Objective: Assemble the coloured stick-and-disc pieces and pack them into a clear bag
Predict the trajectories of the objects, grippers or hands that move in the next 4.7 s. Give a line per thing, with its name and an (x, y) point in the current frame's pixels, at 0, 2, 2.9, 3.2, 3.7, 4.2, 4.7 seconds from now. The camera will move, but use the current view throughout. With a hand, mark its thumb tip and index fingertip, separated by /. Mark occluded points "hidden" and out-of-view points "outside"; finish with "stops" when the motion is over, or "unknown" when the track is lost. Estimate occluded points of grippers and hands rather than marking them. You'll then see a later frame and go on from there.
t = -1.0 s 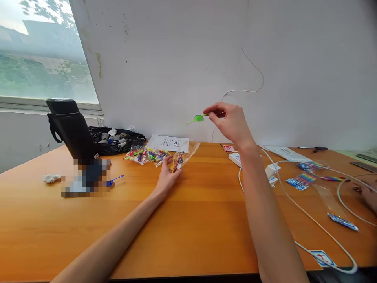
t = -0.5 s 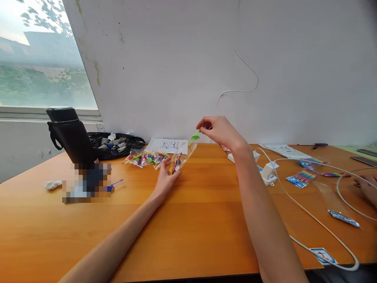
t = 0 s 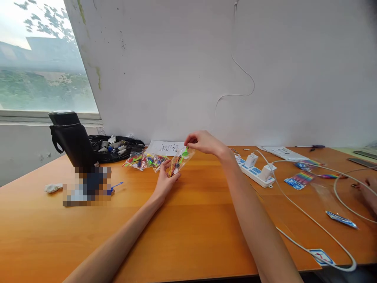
blue stick-and-disc piece: (111, 189) (139, 156) (183, 154) hidden hidden hidden hidden
left hand: (181, 172)/(172, 160) (178, 170)/(172, 161) (179, 171)/(171, 160) (179, 171)/(170, 160) (178, 170)/(168, 160) (172, 162)/(169, 158) (175, 164)/(171, 159)
right hand: (190, 146)/(186, 147) (145, 150)/(141, 151) (187, 146)/(183, 144) (183, 145)/(182, 144) (183, 156)/(178, 148) (186, 149)/(180, 142) (185, 145)/(180, 142)

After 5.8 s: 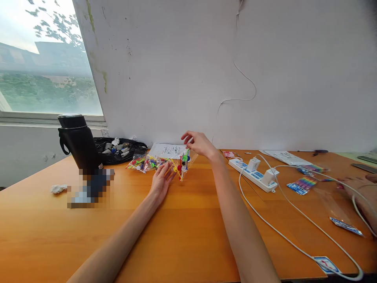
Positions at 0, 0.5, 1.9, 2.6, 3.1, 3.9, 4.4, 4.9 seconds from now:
clear bag of coloured pieces: (185, 164) (190, 173) (182, 179) (180, 182) (178, 183) (179, 184) (178, 183) (177, 187)
left hand: (170, 164)/(169, 165) (187, 176)/(185, 169) (186, 173)/(184, 170) (178, 167)/(180, 167) (176, 165)/(179, 168) (176, 165)/(177, 166) stops
right hand: (190, 145)/(182, 141) (188, 152)/(179, 147) (190, 162)/(185, 157) (189, 160)/(186, 160) (187, 160)/(185, 159) (187, 164)/(184, 163) (186, 164)/(184, 164) (185, 167)/(184, 166)

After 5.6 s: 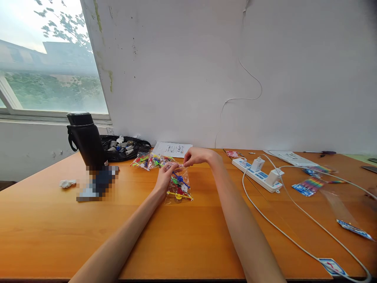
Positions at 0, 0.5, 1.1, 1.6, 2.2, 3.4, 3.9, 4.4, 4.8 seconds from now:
clear bag of coloured pieces: (179, 187) (179, 187) (182, 186) (188, 185) (179, 178) (166, 153) (140, 166) (161, 148) (206, 151)
left hand: (179, 163)/(178, 165) (180, 164)/(180, 164) (177, 163)/(178, 163) (177, 162)/(179, 163) (169, 157)/(169, 156) (176, 167)/(179, 168) (179, 173)/(181, 172) stops
right hand: (186, 168)/(186, 167) (184, 167)/(185, 168) (188, 167)/(188, 166) (194, 167)/(195, 165) (185, 173)/(183, 169) (178, 140)/(175, 143) (152, 154)/(150, 156) (178, 139)/(175, 139) (214, 144)/(213, 143)

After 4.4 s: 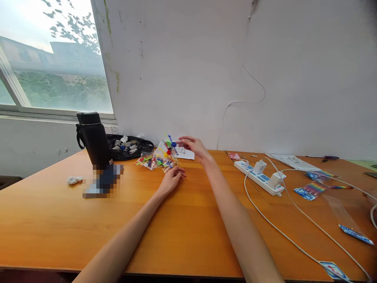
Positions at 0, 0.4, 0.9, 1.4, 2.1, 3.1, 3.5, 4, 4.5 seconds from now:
clear bag of coloured pieces: (167, 148) (209, 152) (214, 159) stops
clear packet of coloured sticks and discs: (166, 164) (166, 164) (166, 164) (166, 164) (166, 164) (179, 164) (178, 165) (183, 174) (182, 175)
left hand: (181, 175)/(184, 173) (181, 176)/(185, 174) (182, 176)/(185, 174) (181, 177)/(185, 174) (179, 174)/(185, 170) (177, 174)/(179, 165) (173, 172)/(173, 168) (173, 169)/(173, 167) (172, 166)/(171, 160)
right hand: (182, 140)/(179, 140) (217, 146)/(215, 144) (221, 152)/(221, 149) (214, 160)/(213, 155) (201, 171)/(197, 171) (192, 178)/(186, 169) (188, 183)/(182, 171) (184, 185)/(177, 188) (192, 175)/(191, 167)

